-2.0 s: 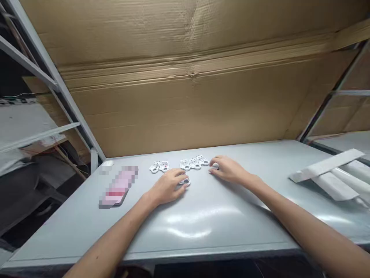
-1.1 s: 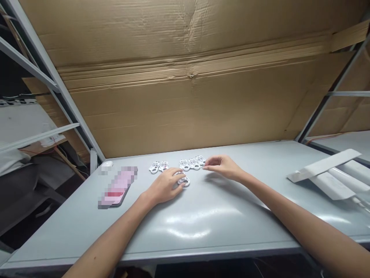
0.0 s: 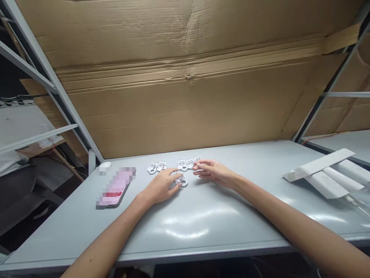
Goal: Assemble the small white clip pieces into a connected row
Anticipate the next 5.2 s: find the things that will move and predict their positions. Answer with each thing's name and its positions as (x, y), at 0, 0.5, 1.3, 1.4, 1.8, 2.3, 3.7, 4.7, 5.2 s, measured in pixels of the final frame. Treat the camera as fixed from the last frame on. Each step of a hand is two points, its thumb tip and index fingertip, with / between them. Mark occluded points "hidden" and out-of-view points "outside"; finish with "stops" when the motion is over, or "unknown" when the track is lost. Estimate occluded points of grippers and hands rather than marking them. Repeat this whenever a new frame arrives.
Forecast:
white plastic ring clip: (182, 181) (182, 181) (181, 180) (181, 180) (181, 180) (181, 180) (189, 182) (182, 183) (173, 176)
left hand: (181, 184)/(185, 177) (181, 184)/(186, 177) (181, 184)/(183, 165) (181, 184)/(184, 165) (181, 184)/(184, 168) (182, 185)/(180, 179) (185, 190)/(190, 186) (185, 188)/(179, 187) (177, 181)/(176, 176)
right hand: (196, 166)/(193, 166) (198, 168)/(192, 165) (195, 172)/(191, 170) (195, 170)/(194, 170) (195, 169)/(193, 171) (196, 168)/(194, 168) (194, 181)/(188, 185) (191, 188)/(177, 184) (192, 185)/(183, 177)

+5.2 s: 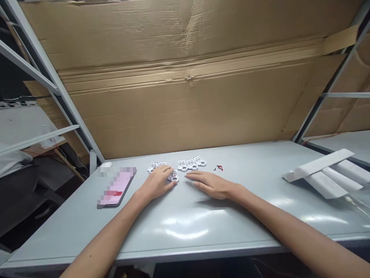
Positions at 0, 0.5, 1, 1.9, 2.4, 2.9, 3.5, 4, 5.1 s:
white plastic ring clip: (173, 176) (174, 172) (171, 167) stops
white plastic ring clip: (182, 165) (182, 165) (182, 165) (182, 164) (184, 171) (185, 174) stops
tiny red insert: hidden hidden hidden hidden hidden (218, 164) (213, 161) (197, 166) (194, 168)
left hand: (177, 181)/(176, 176) (179, 188)/(179, 181) (178, 187)/(178, 173) (189, 186)/(189, 172) (189, 189)/(192, 180) (190, 192)/(193, 186) (187, 188)/(189, 182) stops
right hand: (192, 185)/(183, 177) (192, 187)/(183, 177) (191, 186)/(183, 177) (222, 167)/(219, 168) (220, 167)/(219, 169) (220, 167)/(218, 167) (211, 162)/(213, 164) (197, 167)/(196, 170) (194, 169)/(194, 176)

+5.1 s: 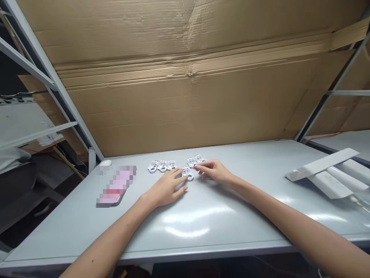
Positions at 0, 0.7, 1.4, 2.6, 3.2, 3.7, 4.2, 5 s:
white plastic ring clip: (187, 174) (193, 177) (193, 177) (185, 173) (182, 165) stops
white plastic ring clip: (192, 162) (192, 162) (192, 162) (192, 162) (192, 162) (192, 162) (192, 162) (196, 173)
tiny red insert: hidden hidden hidden hidden hidden hidden (217, 162) (202, 162)
left hand: (186, 188)/(189, 178) (182, 189)/(194, 184) (186, 190)/(197, 184) (185, 189)/(189, 181) (185, 183)/(185, 171) (184, 182)/(184, 172) (192, 196)/(194, 180) (201, 199)/(201, 180)
right hand: (195, 167)/(195, 174) (198, 173)/(193, 177) (199, 176)/(193, 179) (193, 181)/(184, 172) (201, 168)/(195, 166) (221, 164)/(219, 163) (219, 163)/(218, 165) (203, 163)/(199, 158)

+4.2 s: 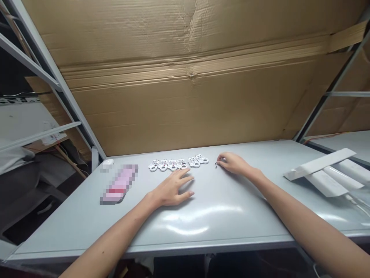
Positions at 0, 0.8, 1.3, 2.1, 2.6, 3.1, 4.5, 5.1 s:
white plastic ring clip: (194, 161) (196, 171) (192, 177) (193, 176) (193, 177) (193, 177) (193, 167) (190, 162)
tiny red insert: (217, 161) (203, 161) (199, 162) (195, 169) hidden hidden hidden hidden
left hand: (193, 194)/(195, 179) (202, 197)/(202, 179) (188, 191)/(193, 179) (189, 198)/(195, 182) (189, 196)/(196, 182) (188, 196)/(195, 182) (185, 185)/(184, 172) (185, 184)/(185, 173)
right hand: (220, 163)/(218, 164) (203, 163)/(200, 157) (202, 161)/(200, 162) (197, 173)/(194, 174) (197, 174)/(194, 175) (195, 176)/(193, 177) (198, 174)/(193, 170) (191, 183)/(188, 170)

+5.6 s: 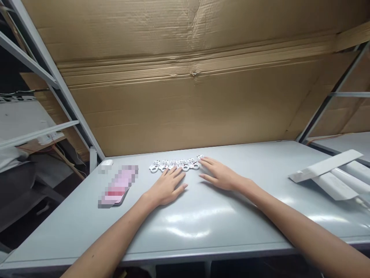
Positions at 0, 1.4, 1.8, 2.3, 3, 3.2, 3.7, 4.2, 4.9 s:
white plastic ring clip: (201, 158) (195, 179) stops
tiny red insert: (227, 168) (227, 168) (227, 167) (219, 158) (198, 166) (198, 166) (198, 169) hidden hidden
left hand: (187, 186)/(187, 175) (184, 181)/(183, 173) (192, 193)/(197, 183) (191, 193)/(196, 182) (191, 191)/(194, 176) (191, 191)/(197, 179) (190, 191)/(197, 185) (191, 193)/(197, 186) (172, 169)/(174, 165)
right hand: (200, 176)/(196, 162) (196, 188)/(189, 172) (227, 165)/(228, 166) (218, 162)/(219, 163) (198, 168)/(195, 170) (198, 167)/(194, 169) (199, 169)/(197, 172) (198, 177)/(196, 181) (198, 189)/(190, 177)

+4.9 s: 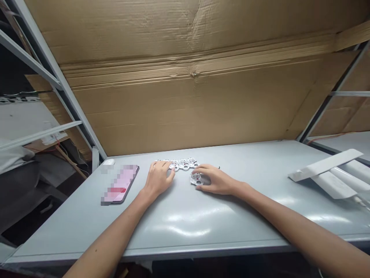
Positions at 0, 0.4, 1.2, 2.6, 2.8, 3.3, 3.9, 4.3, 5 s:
white plastic ring clip: (197, 179) (206, 163) (202, 159) (204, 160) stops
left hand: (173, 169)/(175, 164) (165, 168)/(160, 165) (171, 173)/(165, 165) (177, 179)/(173, 169) (177, 176)/(174, 169) (174, 175)/(167, 165) (175, 174)/(169, 164) (181, 178)/(176, 166) (183, 178)/(179, 168)
right hand: (198, 188)/(191, 175) (209, 167)/(201, 161) (201, 174)/(199, 163) (202, 176)/(199, 172) (202, 174)/(200, 169) (196, 183)/(192, 169) stops

